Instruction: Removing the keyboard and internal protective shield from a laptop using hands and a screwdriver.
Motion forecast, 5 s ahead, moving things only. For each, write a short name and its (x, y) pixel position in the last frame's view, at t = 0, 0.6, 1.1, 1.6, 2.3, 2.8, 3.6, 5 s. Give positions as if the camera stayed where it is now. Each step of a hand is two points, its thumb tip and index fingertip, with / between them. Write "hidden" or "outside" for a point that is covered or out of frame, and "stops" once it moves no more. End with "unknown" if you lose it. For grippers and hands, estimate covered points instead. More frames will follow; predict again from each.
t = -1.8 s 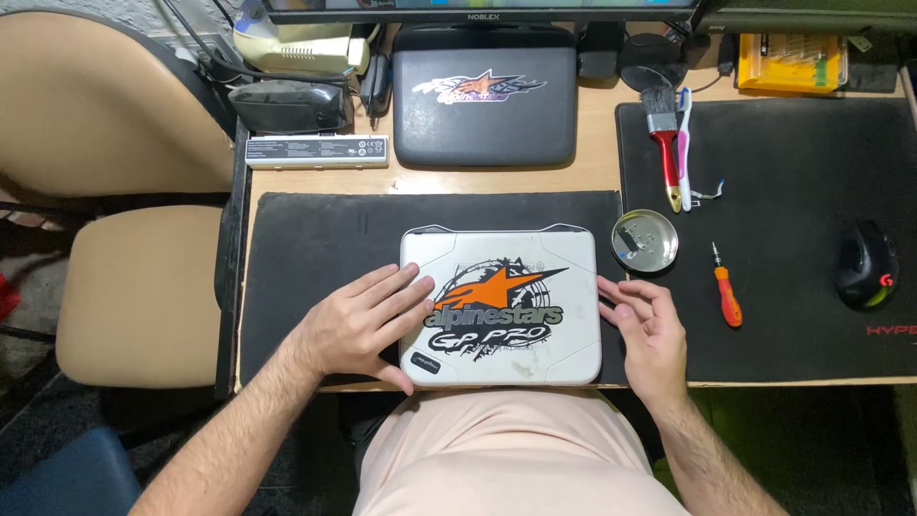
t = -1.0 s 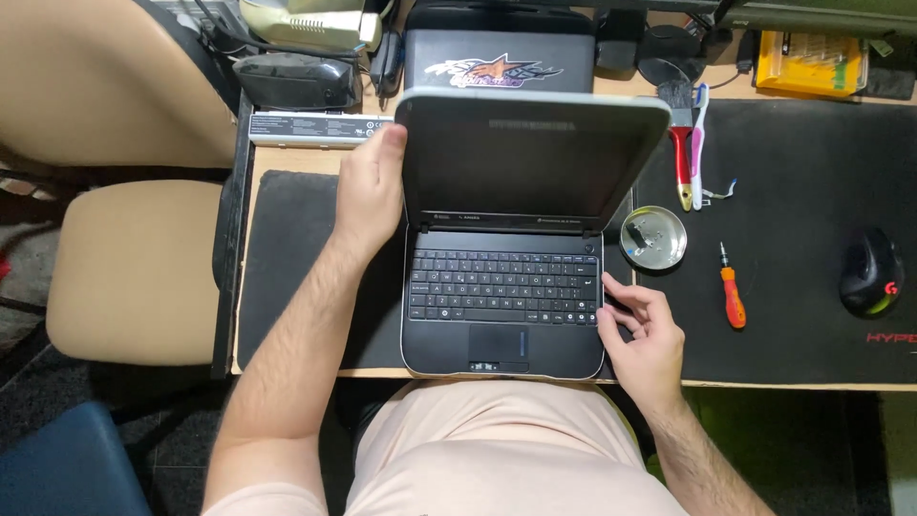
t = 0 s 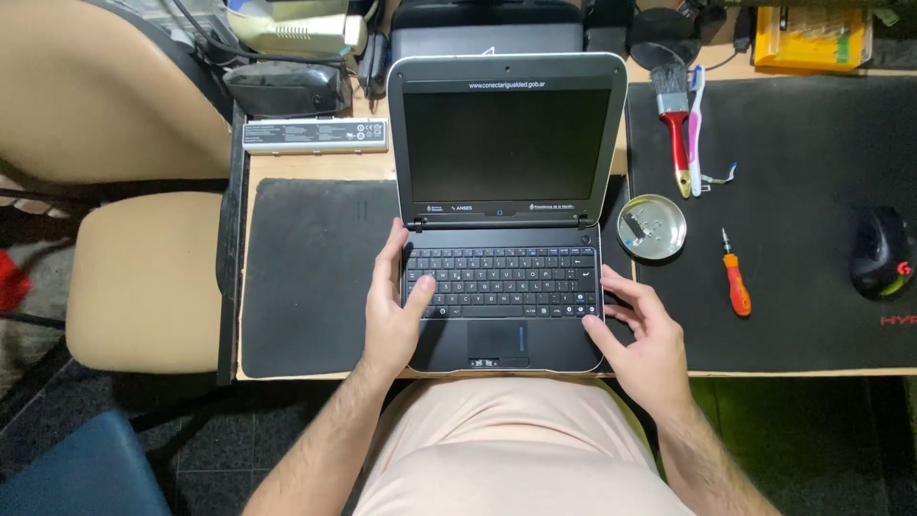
black laptop keyboard: (500, 282) (504, 274) (507, 280) (503, 314) stops
orange-handled screwdriver: (736, 281) (736, 281) (736, 281) (736, 281) (736, 281) (736, 281) (736, 281) (499, 227)
left hand: (429, 274)/(404, 229) (472, 307)/(450, 241) (455, 297)/(452, 250) (440, 328)/(447, 326) (476, 349)/(463, 306) (489, 353)/(480, 288) (489, 354)/(477, 299) (495, 353)/(483, 294)
right hand: (587, 321)/(604, 284) (560, 319)/(553, 248) (566, 297)/(562, 256) (566, 325)/(565, 327) (540, 346)/(554, 328) (494, 297)/(493, 272) (492, 257)/(484, 257) (485, 245)/(484, 205)

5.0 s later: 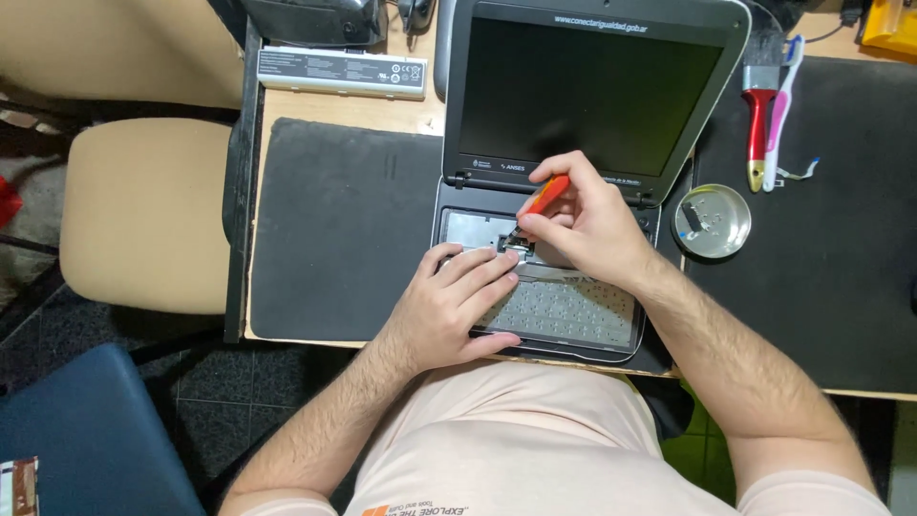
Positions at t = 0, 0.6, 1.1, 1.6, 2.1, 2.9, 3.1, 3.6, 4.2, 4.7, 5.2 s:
black laptop keyboard: (539, 305) (538, 306) (538, 307) (538, 308) (538, 308) (539, 308) (540, 308) (538, 311) (469, 273) (315, 214) (297, 209)
orange-handled screwdriver: (540, 202) (543, 201) (540, 201) (549, 195) (564, 197) (562, 194) (569, 191) (689, 262) (701, 301) (781, 276) (793, 268)
left hand: (524, 342)/(517, 278) (523, 341)/(516, 281) (523, 341)/(516, 279) (523, 343)/(517, 279) (523, 339)/(517, 279) (522, 340)/(516, 281) (523, 340)/(517, 281) (518, 345)/(521, 278) (451, 326)/(403, 270) (344, 254)/(275, 233) (463, 263)/(425, 224)
right hand: (525, 223)/(530, 177) (524, 222)/(533, 181) (522, 219)/(526, 186) (527, 218)/(534, 180) (546, 217)/(556, 174) (542, 215)/(549, 175) (548, 214)/(558, 165) (667, 270)/(668, 225) (680, 301)/(680, 267) (765, 297)/(804, 255) (780, 279)/(813, 238)

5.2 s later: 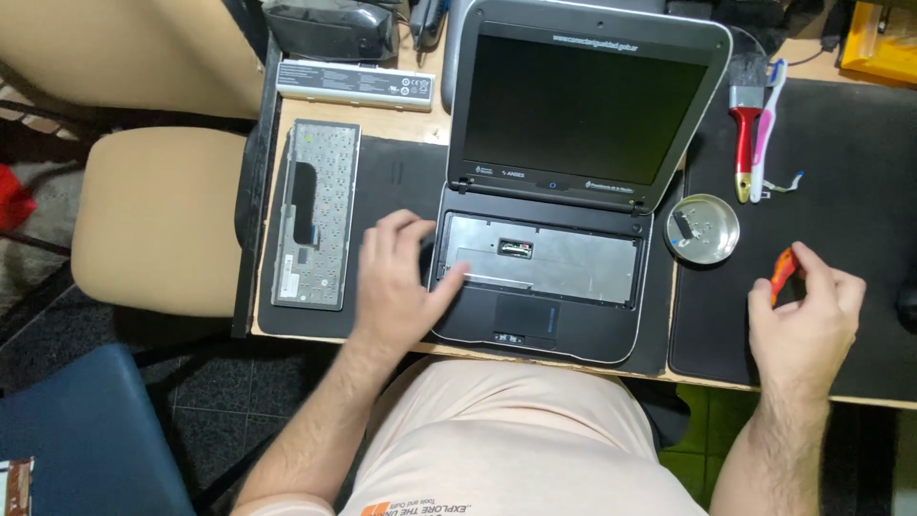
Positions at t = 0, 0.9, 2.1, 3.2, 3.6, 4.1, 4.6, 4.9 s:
black laptop keyboard: (315, 215) (315, 215) (315, 215) (315, 215) (315, 215) (315, 215) (315, 215) (296, 193)
silver metal shield plate: (542, 259) (563, 254) (548, 255) (538, 253) (295, 199) (303, 199) (309, 198) (318, 194)
left hand: (464, 263)/(430, 225) (500, 241)/(476, 190) (473, 245)/(465, 214) (500, 314)/(487, 298) (336, 263)/(290, 252) (342, 256)/(286, 232) (351, 257)/(294, 227) (343, 256)/(301, 222)
right hand: (769, 286)/(799, 246) (575, 323)/(591, 291) (577, 325)/(589, 293) (585, 253)/(633, 188) (573, 279)/(603, 222) (568, 278)/(579, 239) (567, 281)/(569, 252) (563, 281)/(563, 256)

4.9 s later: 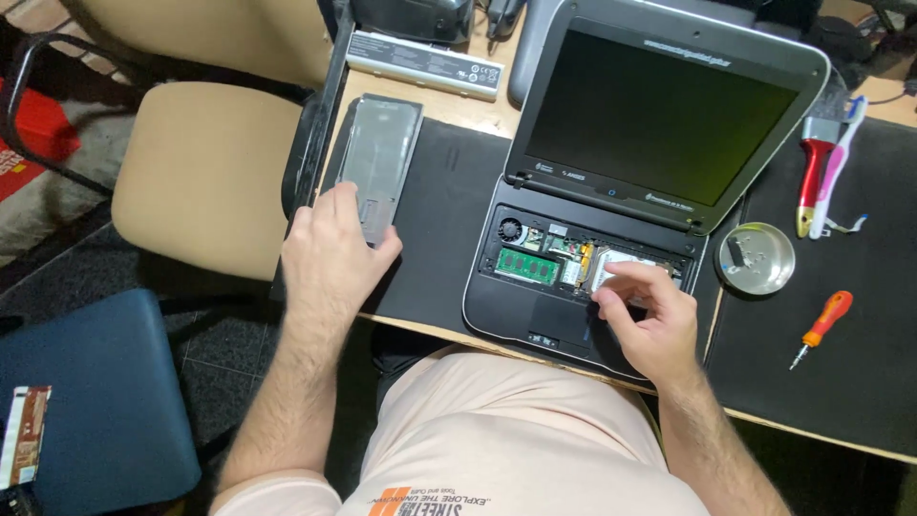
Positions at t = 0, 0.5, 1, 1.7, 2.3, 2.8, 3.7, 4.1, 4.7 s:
small white and black laptop: (608, 206) (608, 206) (608, 206) (608, 206) (605, 207) (592, 211) (556, 323) (550, 366) (556, 366)
black laptop keyboard: (358, 165) (344, 167) (361, 195) (365, 180) (367, 195) stops
silver metal shield plate: (377, 169) hidden hidden (409, 157) (417, 159) stops
left hand: (386, 235)/(352, 195) (319, 205)/(322, 186) (348, 235)/(314, 194) (385, 228)/(349, 184) (504, 235)/(504, 197) (493, 164)/(507, 145) (467, 261)/(479, 239) (472, 310)/(482, 301) (473, 316)/(481, 278)
right hand: (604, 291)/(609, 266) (602, 292)/(606, 265) (602, 291)/(605, 264) (600, 291)/(602, 274) (732, 309)/(741, 315) (677, 319)/(702, 283) (682, 306)/(667, 284) (661, 354)/(668, 369) (663, 358)/(682, 294)

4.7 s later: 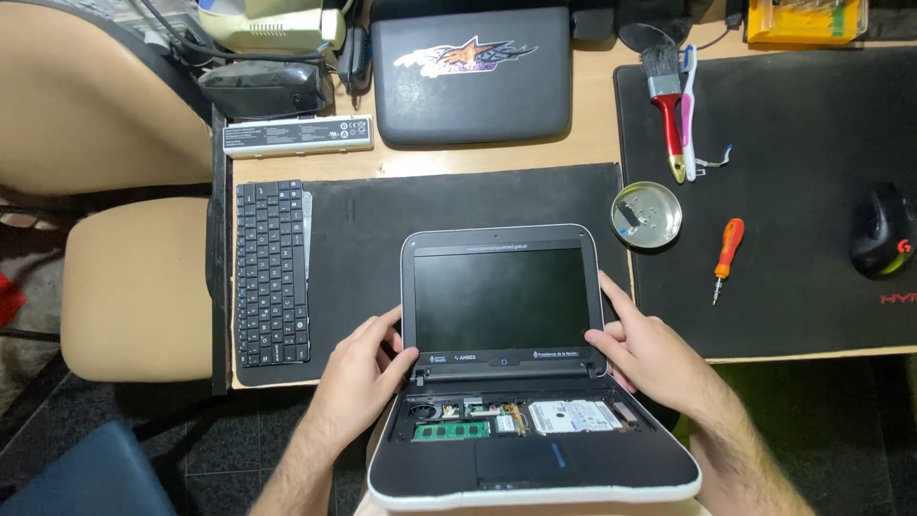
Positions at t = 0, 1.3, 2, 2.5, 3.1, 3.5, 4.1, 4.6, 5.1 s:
orange-handled screwdriver: (728, 252) (607, 211) (610, 212) (610, 215) (598, 217) (608, 214) (613, 218) (603, 217) (601, 208)
left hand: (411, 353)/(411, 314) (412, 279)/(410, 255) stops
right hand: (593, 336)/(594, 271) (595, 222)/(619, 186) (595, 216)/(628, 193) (597, 212)/(627, 194) (604, 216)/(597, 197) (632, 186)/(613, 198) (620, 209)/(625, 190) (613, 204)/(608, 197) (622, 191)/(589, 186)

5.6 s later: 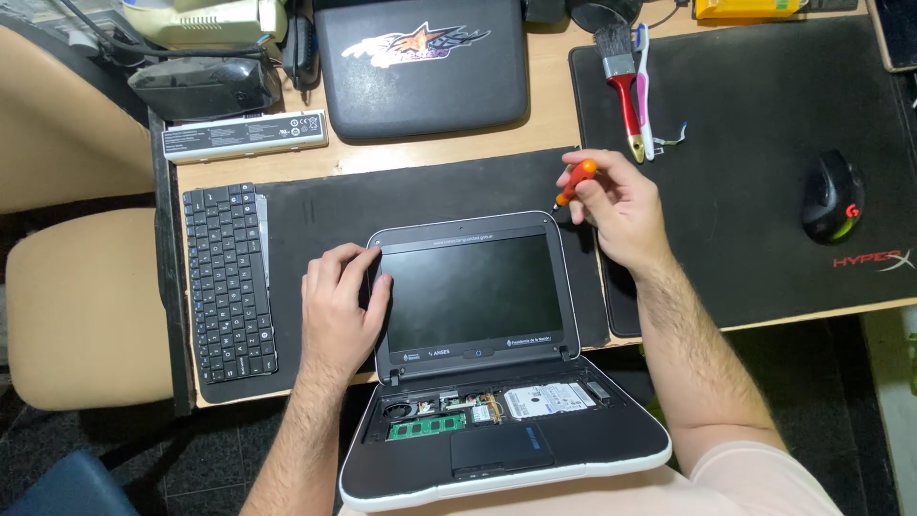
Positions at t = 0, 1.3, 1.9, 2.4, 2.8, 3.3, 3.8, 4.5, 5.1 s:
orange-handled screwdriver: (576, 182) (567, 188) (568, 187) (568, 189) (574, 194) (573, 195) (573, 196) (572, 188) (674, 142)
right hand: (580, 178)/(569, 154) (570, 186)/(559, 166) (572, 185)/(559, 166) (567, 188)/(559, 169) (560, 202)/(574, 179) (558, 204)/(572, 180) (569, 188)/(575, 176) (554, 195)/(566, 168) (636, 163)/(664, 131)

